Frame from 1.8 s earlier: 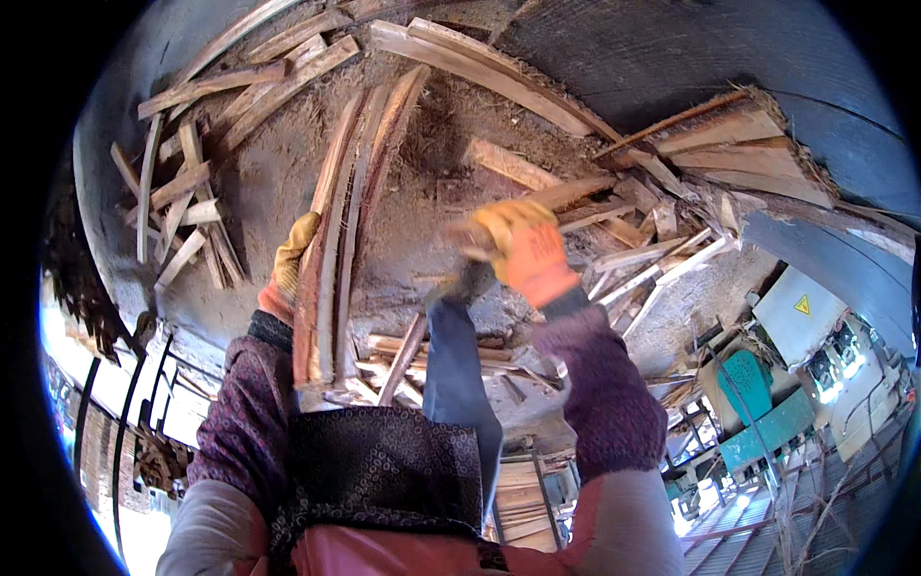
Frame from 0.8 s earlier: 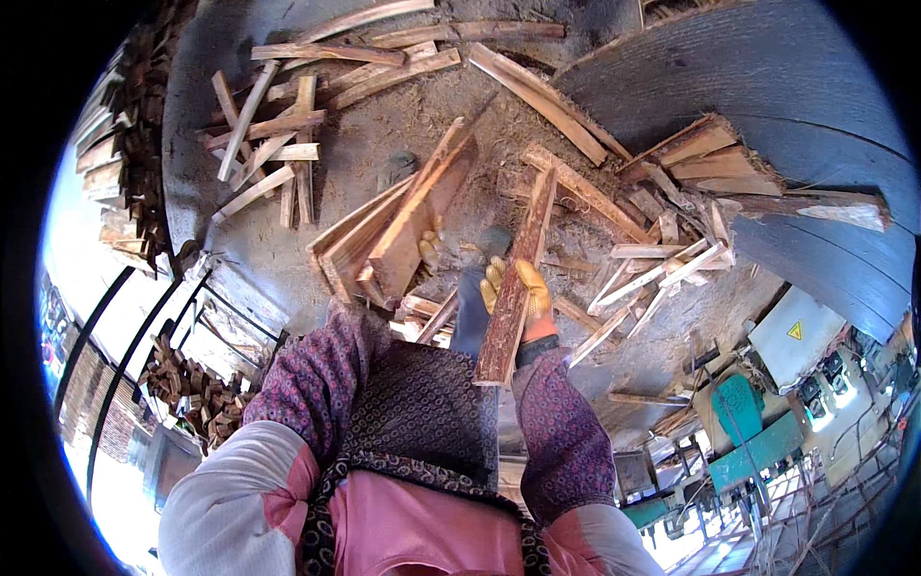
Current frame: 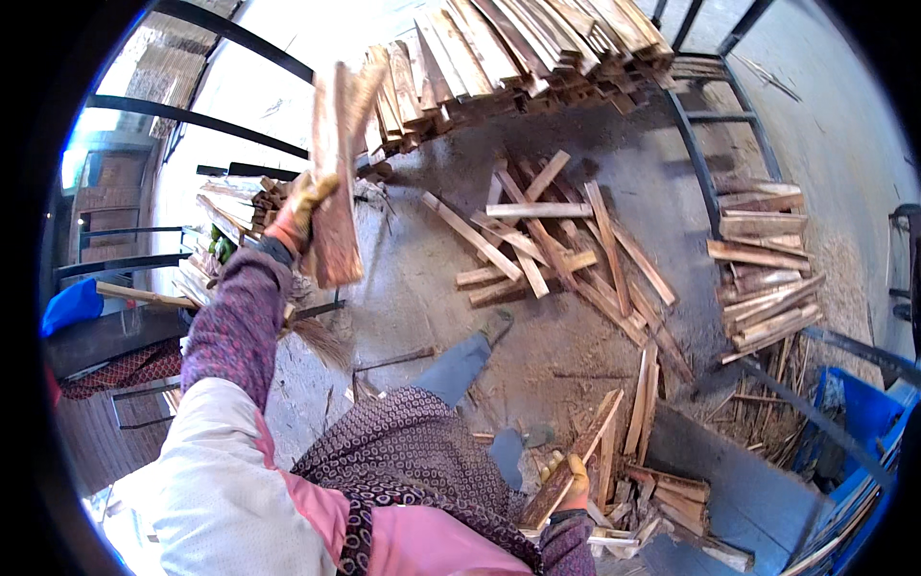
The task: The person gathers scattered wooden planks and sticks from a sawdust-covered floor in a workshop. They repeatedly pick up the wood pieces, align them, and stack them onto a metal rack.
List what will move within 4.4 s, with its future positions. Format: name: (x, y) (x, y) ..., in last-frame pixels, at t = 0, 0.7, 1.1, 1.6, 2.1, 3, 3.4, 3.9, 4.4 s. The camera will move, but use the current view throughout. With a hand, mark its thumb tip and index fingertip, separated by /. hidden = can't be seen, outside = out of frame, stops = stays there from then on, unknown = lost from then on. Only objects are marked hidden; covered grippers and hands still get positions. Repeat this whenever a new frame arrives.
bundle of wooden slats: (340, 170) (396, 103) hidden hidden hidden hidden hidden hidden hidden
dark bark-covered plank: (573, 461) (549, 411) (521, 437) (553, 436) (572, 416) (591, 388) (584, 397) (599, 341) (631, 359)
tan wooden slat: (604, 452) (604, 452) (604, 452) (604, 452) (582, 459) (593, 394) (588, 404) (607, 339) (650, 362)
flat light-brown plank: (637, 395) (637, 395) (637, 395) (637, 395) (637, 395) (597, 433) (569, 405) (610, 384) (647, 362)
long tan plank: hidden hidden hidden hidden (640, 398) (640, 398) (640, 398) (640, 368) (654, 287)
left hand: (327, 183)/(328, 168) (517, 394)/(521, 389) (538, 430)/(535, 436) (575, 433)/(563, 429) (585, 419)/(570, 414) (601, 381)/(592, 389) (595, 394)/(587, 399) (600, 336)/(601, 338) (621, 373)/(621, 367)
right hand: (574, 455)/(563, 453) (522, 426)/(517, 421) (512, 485)/(504, 474) (569, 485)/(557, 478) (589, 463)/(584, 458) (597, 434)/(599, 432) (602, 423)/(603, 418) (627, 386)/(644, 375) (623, 385)/(631, 379)

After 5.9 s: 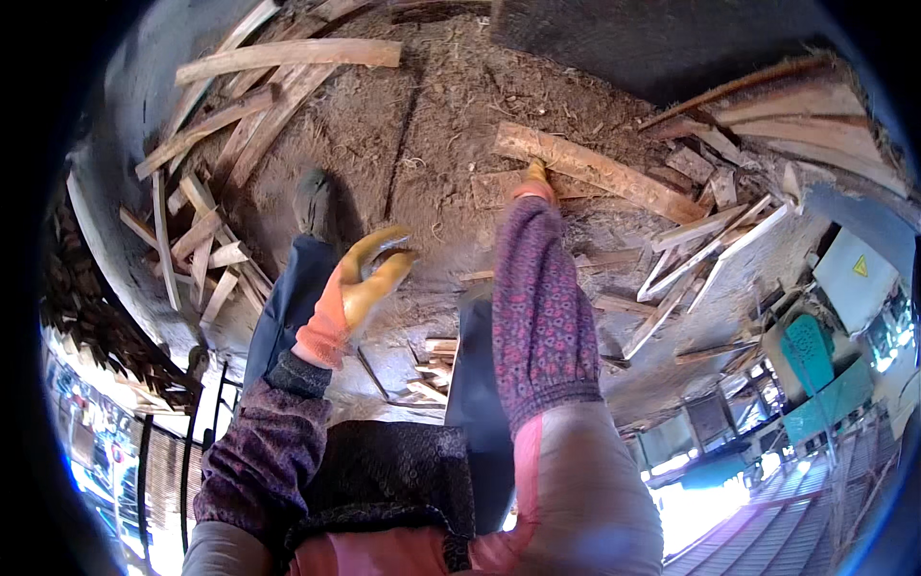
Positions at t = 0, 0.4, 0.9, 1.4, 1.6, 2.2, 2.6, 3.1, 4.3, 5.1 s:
bunch of wide brown planks: (583, 173) (592, 144) (565, 193) (433, 277) (429, 263) (433, 275) (429, 278) (422, 291) (390, 299) (400, 280)
rough-edged wooden slab: (734, 86) (734, 86) (734, 86) (734, 86) (738, 78) (457, 246) (422, 259) (400, 274) hidden hidden
pale-edged plank with bark: hidden hidden hidden hidden hidden hidden hidden (527, 44) (382, 294) (366, 232)
wide reddish plank: hidden hidden hidden hidden hidden (508, 85) (508, 85) (508, 85) (508, 85) (430, 269)
left hand: (405, 260)/(404, 231) (423, 251)/(424, 227) (360, 211)/(370, 198) (415, 272)/(420, 259) (413, 272)/(424, 246) (418, 265)/(436, 272) (408, 262)/(429, 269) (406, 281)/(426, 295) (396, 282)/(415, 277) (391, 266)/(420, 275)
right hand: (543, 155)/(528, 160) (590, 134)/(571, 131) (584, 183)/(567, 174) (681, 86)/(733, 127) (659, 90)/(712, 110) (642, 202)/(679, 177) (679, 66)/(747, 80) (543, 69)/(560, 40) (446, 201)/(482, 205) (472, 150)/(454, 125)

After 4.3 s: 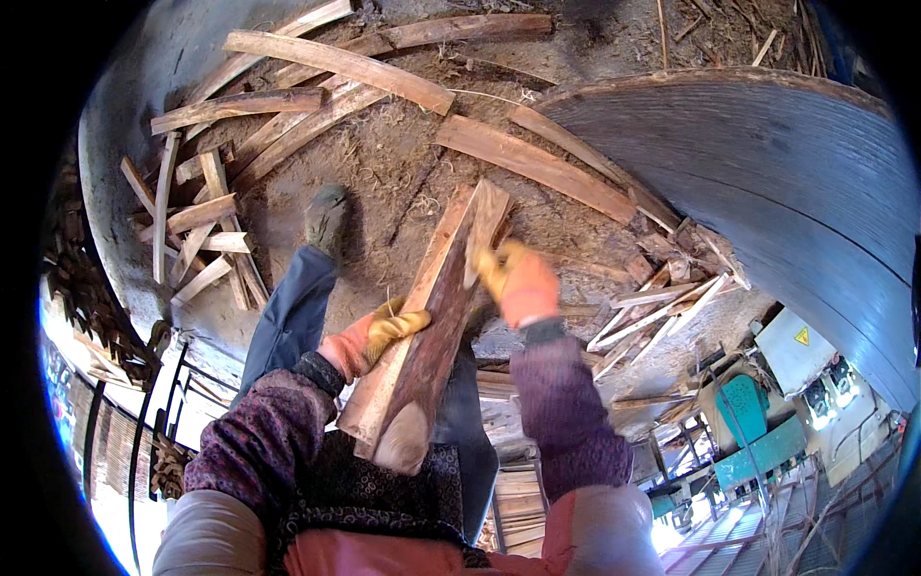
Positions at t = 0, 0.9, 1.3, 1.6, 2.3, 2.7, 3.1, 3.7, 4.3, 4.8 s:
bunch of wide brown planks: (410, 324) (425, 312) (422, 314) (429, 311) (429, 315) (472, 328) (460, 328) (104, 369) hidden hidden
pale-edged plank with bark: (439, 331) (447, 283) hidden hidden hidden hidden hidden hidden hidden hidden
wide reddish plank: (540, 164) (454, 308) (442, 322) (450, 311) (453, 311) (508, 313) hidden hidden hidden hidden
narrow brown plank: (597, 161) (597, 161) (598, 161) (594, 171) (600, 246) (691, 295) hidden hidden hidden hidden
left hand: (426, 313)/(432, 309) (427, 300)/(441, 310) (429, 304)/(436, 311) (440, 304)/(448, 311) (434, 310)/(441, 307) (476, 335)/(471, 311) (457, 346)/(452, 319) (117, 470)/(115, 426) (121, 427)/(118, 405) (273, 501)/(247, 442)
right hand: (478, 253)/(500, 260) (528, 231)/(509, 197) (543, 107)/(531, 117) (528, 173)/(534, 172) (583, 255)/(569, 250) (504, 381)/(498, 348) (447, 402)/(479, 351) unknown

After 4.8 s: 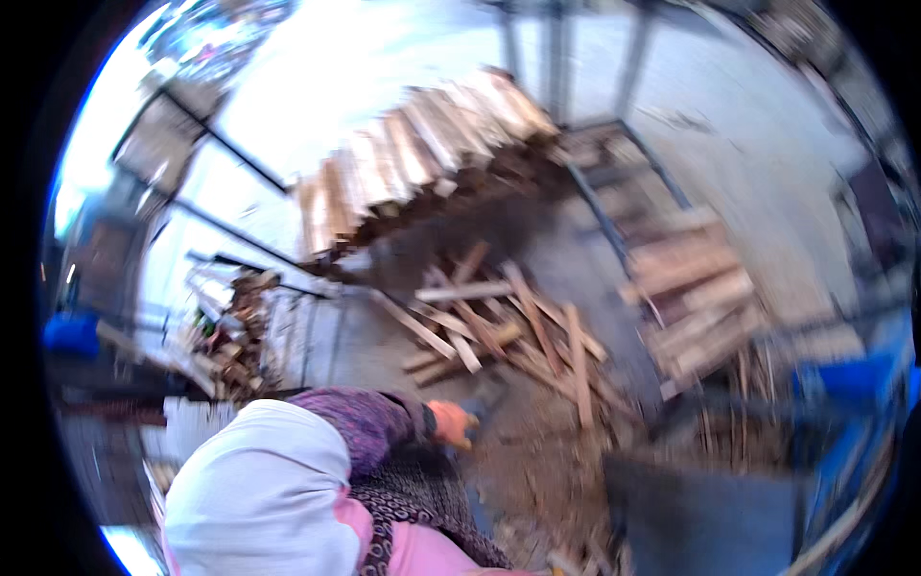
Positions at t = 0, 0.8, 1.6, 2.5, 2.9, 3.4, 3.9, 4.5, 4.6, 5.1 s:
thin brown plank: hidden (609, 546) (552, 524) (560, 515) (558, 460) (517, 421) (644, 472) (571, 393) (618, 371) (738, 257)
pale wooden stick: hidden hidden hidden outside outside (793, 573) (653, 532) (635, 499) (641, 495) (658, 521)
orange-brown plank: hidden hidden hidden (782, 439) (782, 439) (796, 532) (691, 473) hidden hidden hidden
left hand: (466, 447)/(472, 424) (511, 542)/(520, 531) (554, 521)/(542, 517) (544, 510)/(535, 505) (523, 469)/(514, 464) (468, 466)/(463, 456) (638, 517)/(635, 515) (563, 432)/(555, 440) (583, 411)/(586, 414) (694, 295)/(687, 261)
right hand: (548, 549)/(553, 540) (531, 562)/(528, 554) (528, 533)/(530, 523) outside/(487, 574) outside (772, 560)/(770, 557) (583, 546)/(594, 535) (572, 547)/(573, 532) (574, 546)/(575, 533) (589, 550)/(585, 546)

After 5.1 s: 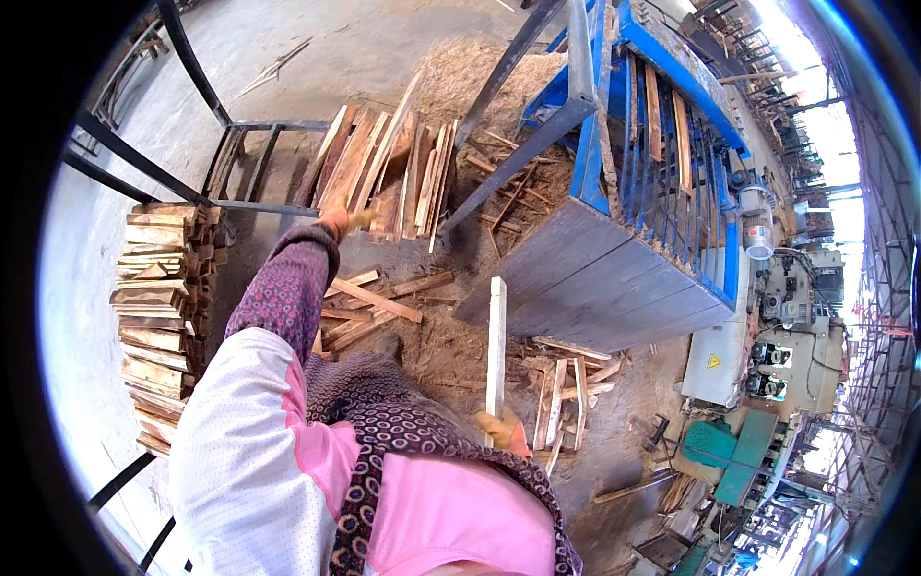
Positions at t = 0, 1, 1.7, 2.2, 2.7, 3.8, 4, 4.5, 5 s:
pale wooden stick: (497, 357) (289, 312) hidden hidden hidden hidden hidden hidden hidden
bundle of pale wooden slats: hidden hidden (585, 388) (585, 388) (585, 388) (547, 391) (550, 387) stops
left hand: (368, 224)/(349, 204) (268, 368)/(264, 343) (480, 362)/(478, 350) (513, 361)/(504, 352) (569, 420)/(565, 418) (560, 379)/(553, 391) (567, 378)/(558, 387) (558, 391)/(550, 391) (560, 377)/(557, 382)
right hand: (476, 415)/(480, 411) (499, 427)/(505, 417) (534, 489)/(528, 488) (555, 489)/(545, 489) (568, 451)/(566, 454) (577, 387)/(584, 397) (569, 399)/(572, 399) (552, 408)/(563, 403) (592, 387)/(595, 389)

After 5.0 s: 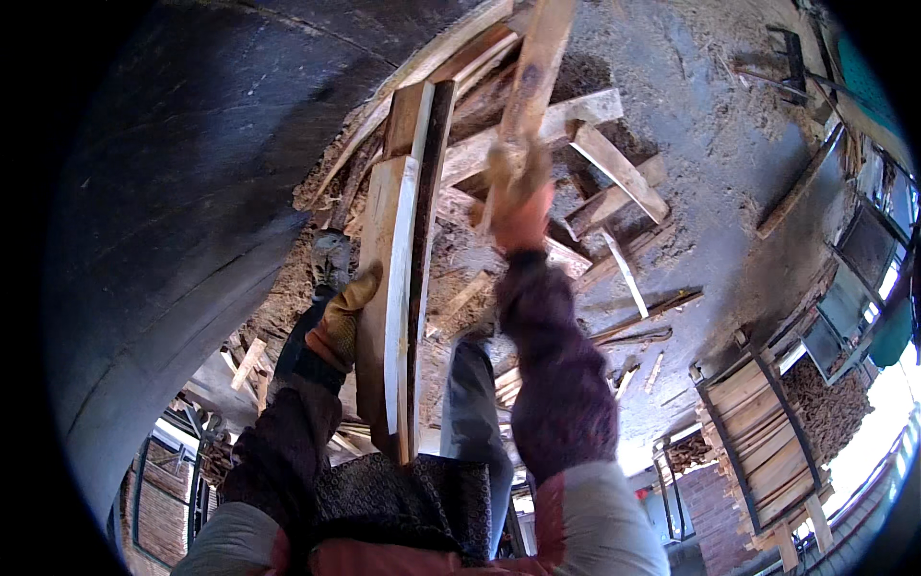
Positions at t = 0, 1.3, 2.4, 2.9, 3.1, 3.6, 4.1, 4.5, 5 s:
bundle of pale wooden slats: (400, 274) hidden hidden hidden hidden hidden hidden (430, 370) (424, 447)
speckled pale plank: (506, 227) (506, 227) (497, 222) (538, 270) (453, 261) hidden hidden hidden hidden
reddish-brown plank: hidden (543, 147) (543, 147) (543, 147) (543, 147) (519, 143) (469, 311) (398, 430) (357, 527)
right hand: (492, 161)/(527, 136) (446, 301)/(449, 293) (491, 242)/(523, 196) (522, 269)/(537, 243) (463, 252)/(450, 241) (480, 161)/(490, 170) (473, 289)/(477, 280) (412, 403)/(422, 370) (378, 527)/(389, 501)

